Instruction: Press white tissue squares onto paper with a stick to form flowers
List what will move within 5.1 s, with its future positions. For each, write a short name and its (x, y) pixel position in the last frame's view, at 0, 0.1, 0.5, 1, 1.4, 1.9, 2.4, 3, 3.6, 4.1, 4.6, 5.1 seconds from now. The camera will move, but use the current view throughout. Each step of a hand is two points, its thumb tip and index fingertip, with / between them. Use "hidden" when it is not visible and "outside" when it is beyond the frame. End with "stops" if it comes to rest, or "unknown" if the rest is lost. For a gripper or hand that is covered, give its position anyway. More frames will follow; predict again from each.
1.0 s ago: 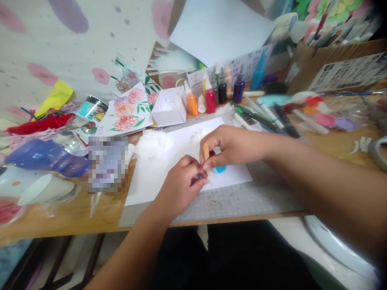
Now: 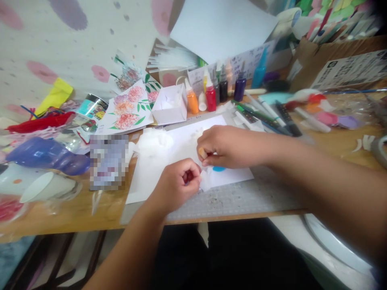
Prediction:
wooden stick: (203, 155) (201, 156) (209, 139) (212, 152) (214, 152) (212, 153) (201, 169) (209, 144) (215, 133) (216, 120) (237, 92) (276, 182)
white tissue square: (204, 183) (205, 185) (218, 195) (216, 169) (213, 169) (213, 170) (212, 170) (212, 170) hidden hidden hidden hidden
left hand: (198, 180)/(195, 181) (199, 181)/(196, 182) (213, 189)/(217, 191) (212, 173)/(206, 174) (210, 172)/(207, 173) (211, 172)/(207, 172) (206, 171)/(198, 178) (206, 172)/(207, 173) (144, 168)/(142, 166) (162, 162)/(157, 154) (180, 171)/(177, 174) (214, 174)/(216, 177)
right hand: (206, 163)/(211, 167) (206, 163)/(213, 167) (204, 145)/(215, 147) (213, 167)/(215, 167) (214, 167)/(215, 169) (214, 165)/(212, 169) (212, 168)/(220, 175) (208, 155)/(214, 157) (207, 139)/(214, 141) (204, 123)/(210, 126) (224, 93)/(231, 101) (261, 182)/(258, 181)

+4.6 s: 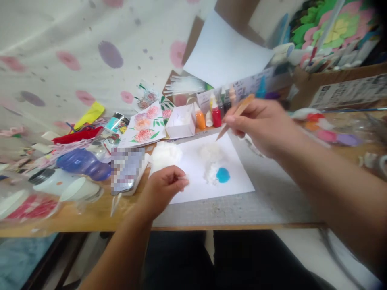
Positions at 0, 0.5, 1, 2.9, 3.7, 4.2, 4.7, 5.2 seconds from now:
wooden stick: (235, 118) (271, 193) (248, 199) (257, 207) (250, 207) (249, 208) (249, 205) (245, 209)
white tissue square: hidden (228, 188) (223, 188) (177, 174) hidden hidden hidden hidden
left hand: (189, 180)/(186, 182) (220, 184)/(221, 187) (220, 186)/(214, 188) (169, 169)/(169, 170) (173, 174)/(177, 167) (164, 168)/(166, 166) (169, 175)/(172, 177) (212, 184)/(213, 186)
right hand: (225, 118)/(230, 124) (259, 193)/(255, 190) (248, 200)/(233, 197) (250, 208)/(237, 196) (247, 206)/(233, 197) (246, 205)/(232, 198) (245, 203)/(231, 195) (240, 205)/(228, 196)

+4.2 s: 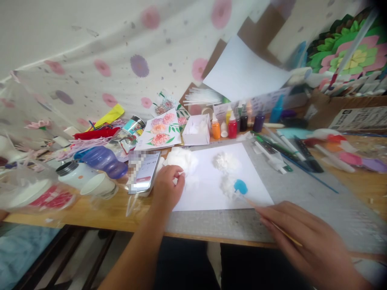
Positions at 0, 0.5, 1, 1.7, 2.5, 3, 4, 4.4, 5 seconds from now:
wooden stick: (273, 223) (274, 220) (266, 224) (271, 218) (280, 217) (277, 213) (315, 218) (287, 220) (265, 212)
white tissue square: hidden hidden (243, 192) (243, 199) (246, 198) (245, 194) (263, 189) (247, 199) (242, 195)
left hand: (180, 173)/(181, 171) (183, 181)/(187, 182) (232, 194)/(233, 196) (235, 193)/(236, 196) (238, 192)/(237, 200) (239, 193)/(239, 200) (237, 195)/(237, 204) (239, 195)/(239, 205) (234, 195)/(232, 201)
right hand: (269, 219)/(254, 211) (269, 218)/(253, 207) (261, 220)/(249, 209) (266, 216)/(254, 210) (274, 214)/(261, 206) (272, 211)/(260, 206) (304, 215)/(292, 207) (281, 218)/(269, 211) (263, 213)/(253, 210)

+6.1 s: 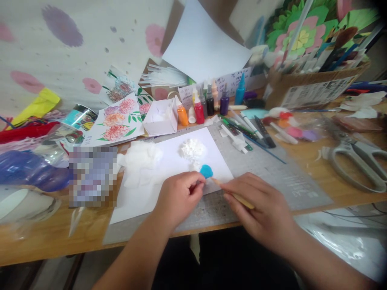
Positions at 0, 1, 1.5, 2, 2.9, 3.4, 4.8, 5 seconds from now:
wooden stick: (233, 194) (253, 185) (252, 192) (249, 193) (236, 193) (226, 188) (227, 193) (232, 198)
white tissue square: (211, 185) (229, 185) (223, 185) (218, 185) (212, 186) (210, 180) hidden hidden
left hand: (198, 186)/(205, 187) (215, 182)/(209, 190) (221, 187)/(220, 187) (204, 182)/(209, 186) (200, 186)/(204, 192) (205, 180)/(204, 179) (177, 196)/(183, 199) (140, 191)/(142, 183)
right hand: (230, 197)/(217, 190) (248, 184)/(242, 186) (248, 195)/(241, 191) (245, 192)/(235, 192) (231, 194)/(220, 189) (227, 194)/(214, 184) (232, 200)/(216, 190) (236, 202)/(218, 193)

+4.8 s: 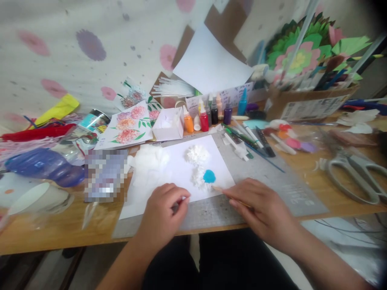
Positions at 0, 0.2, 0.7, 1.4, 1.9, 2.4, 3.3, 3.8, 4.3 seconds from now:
wooden stick: (230, 195) (234, 200) (238, 197) (233, 192) (234, 193) (228, 197) (257, 174) (240, 191) (246, 204)
white tissue square: hidden hidden hidden hidden hidden (184, 179) (232, 158) (216, 181) (218, 190)
left hand: (183, 196)/(188, 199) (150, 190)/(151, 182) (155, 187)/(163, 180) (161, 179)/(162, 183) (162, 181)/(165, 182) (179, 179)/(180, 180) (227, 159)/(226, 162) (213, 171)/(213, 176) (215, 184)/(214, 192)
right hand: (234, 202)/(220, 192) (237, 204)/(222, 195) (239, 202)/(226, 191) (239, 202)/(224, 189) (239, 202)/(226, 189) (239, 210)/(223, 199) (263, 186)/(253, 176) (243, 197)/(231, 188) (247, 209)/(231, 200)

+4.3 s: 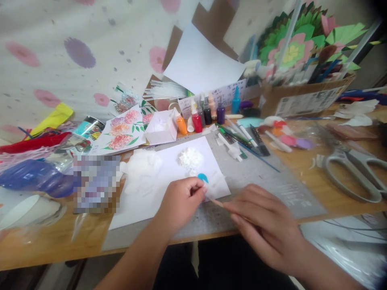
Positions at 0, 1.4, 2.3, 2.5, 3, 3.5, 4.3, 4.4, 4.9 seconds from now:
wooden stick: (235, 211) (222, 199) (217, 199) (216, 199) (218, 195) (218, 193) (239, 180) (243, 182) (248, 186)
white tissue square: (210, 194) (207, 192) (207, 192) (207, 193) (205, 189) (206, 189) (209, 191) (211, 190) (203, 183)
left hand: (206, 189)/(206, 196) (200, 188)/(207, 184) (200, 189)/(208, 185) (200, 190)/(208, 185) (200, 193)/(205, 184) (199, 193)/(205, 183) (202, 193)/(206, 194) (204, 189)/(205, 190) (205, 170)/(203, 175)
right hand: (236, 216)/(218, 207) (231, 208)/(216, 201) (224, 207)/(213, 197) (224, 206)/(211, 197) (225, 203)/(211, 193) (224, 201)/(210, 191) (247, 184)/(235, 181) (252, 184)/(240, 183) (256, 190)/(242, 186)

